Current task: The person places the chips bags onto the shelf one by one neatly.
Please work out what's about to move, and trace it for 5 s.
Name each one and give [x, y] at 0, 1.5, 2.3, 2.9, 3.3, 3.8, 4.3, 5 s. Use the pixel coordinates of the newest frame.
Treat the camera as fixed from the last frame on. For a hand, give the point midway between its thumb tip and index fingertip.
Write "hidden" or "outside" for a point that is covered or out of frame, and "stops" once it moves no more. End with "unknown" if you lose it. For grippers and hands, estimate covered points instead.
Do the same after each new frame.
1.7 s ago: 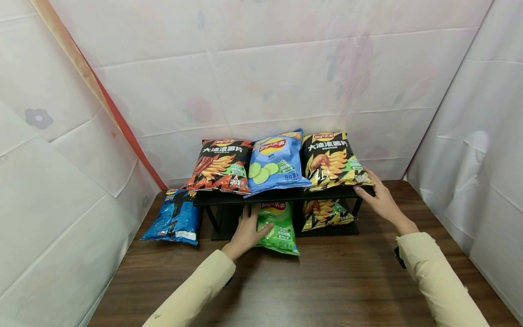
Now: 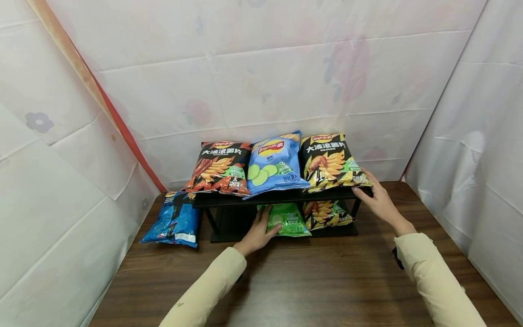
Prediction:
left hand: [269, 214] [269, 216] [253, 224] [217, 236] [193, 231] [182, 220] [186, 220] [186, 222]

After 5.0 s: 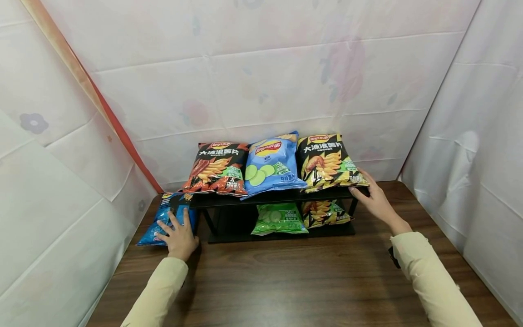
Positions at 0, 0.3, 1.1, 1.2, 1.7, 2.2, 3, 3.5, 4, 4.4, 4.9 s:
black and blue chips bag: [170, 221] [169, 220] [166, 222] [166, 221] [171, 215] [170, 213] [164, 213] [159, 216] [155, 219] stops
left hand: [184, 223] [182, 221] [173, 215] [172, 214] [164, 209] [156, 207] [142, 210] [133, 215] [131, 211] [136, 217] [134, 219]

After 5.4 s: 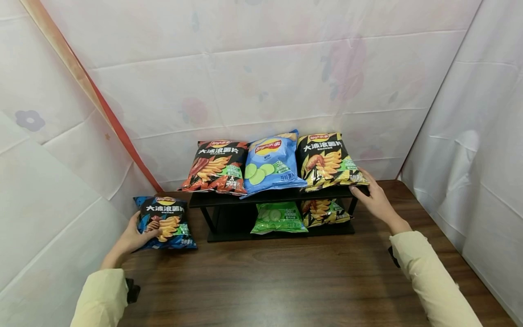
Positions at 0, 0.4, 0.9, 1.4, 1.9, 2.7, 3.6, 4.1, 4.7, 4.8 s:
black and blue chips bag: [163, 223] [166, 224] [170, 226] [170, 226] [170, 227] [169, 231] [171, 238] [179, 236] stops

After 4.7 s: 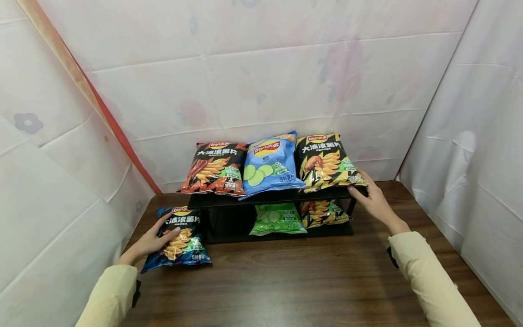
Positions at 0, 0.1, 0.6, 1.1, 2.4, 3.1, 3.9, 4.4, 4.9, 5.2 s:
black and blue chips bag: [178, 238] [178, 238] [173, 238] [164, 241] [156, 247] [156, 250] [160, 245] [181, 246] [195, 244] [201, 242]
left hand: [166, 222] [166, 222] [167, 222] [162, 227] [154, 237] [160, 233] [165, 237] [183, 234] [193, 228] [194, 224]

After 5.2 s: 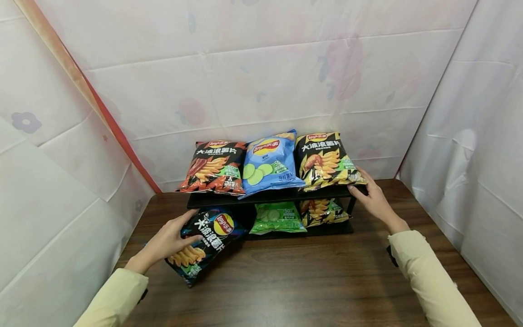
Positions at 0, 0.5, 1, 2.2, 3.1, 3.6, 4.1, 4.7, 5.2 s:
black and blue chips bag: [201, 242] [210, 241] [215, 240] [220, 241] [224, 237] [227, 232] [229, 226] stops
left hand: [193, 223] [196, 219] [201, 214] [208, 239] [211, 236] [215, 230] [217, 222] [217, 215] [215, 213]

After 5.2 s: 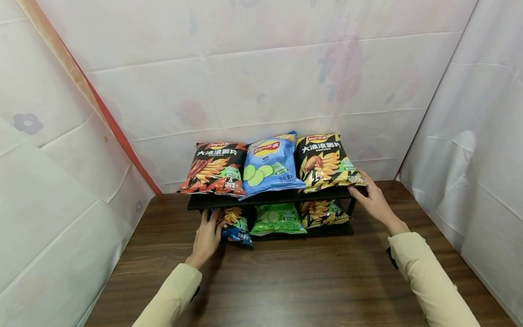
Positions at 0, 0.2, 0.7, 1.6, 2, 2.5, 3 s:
left hand: [215, 214] [216, 213] [216, 217] [226, 227] [225, 223] [221, 217] [223, 220]

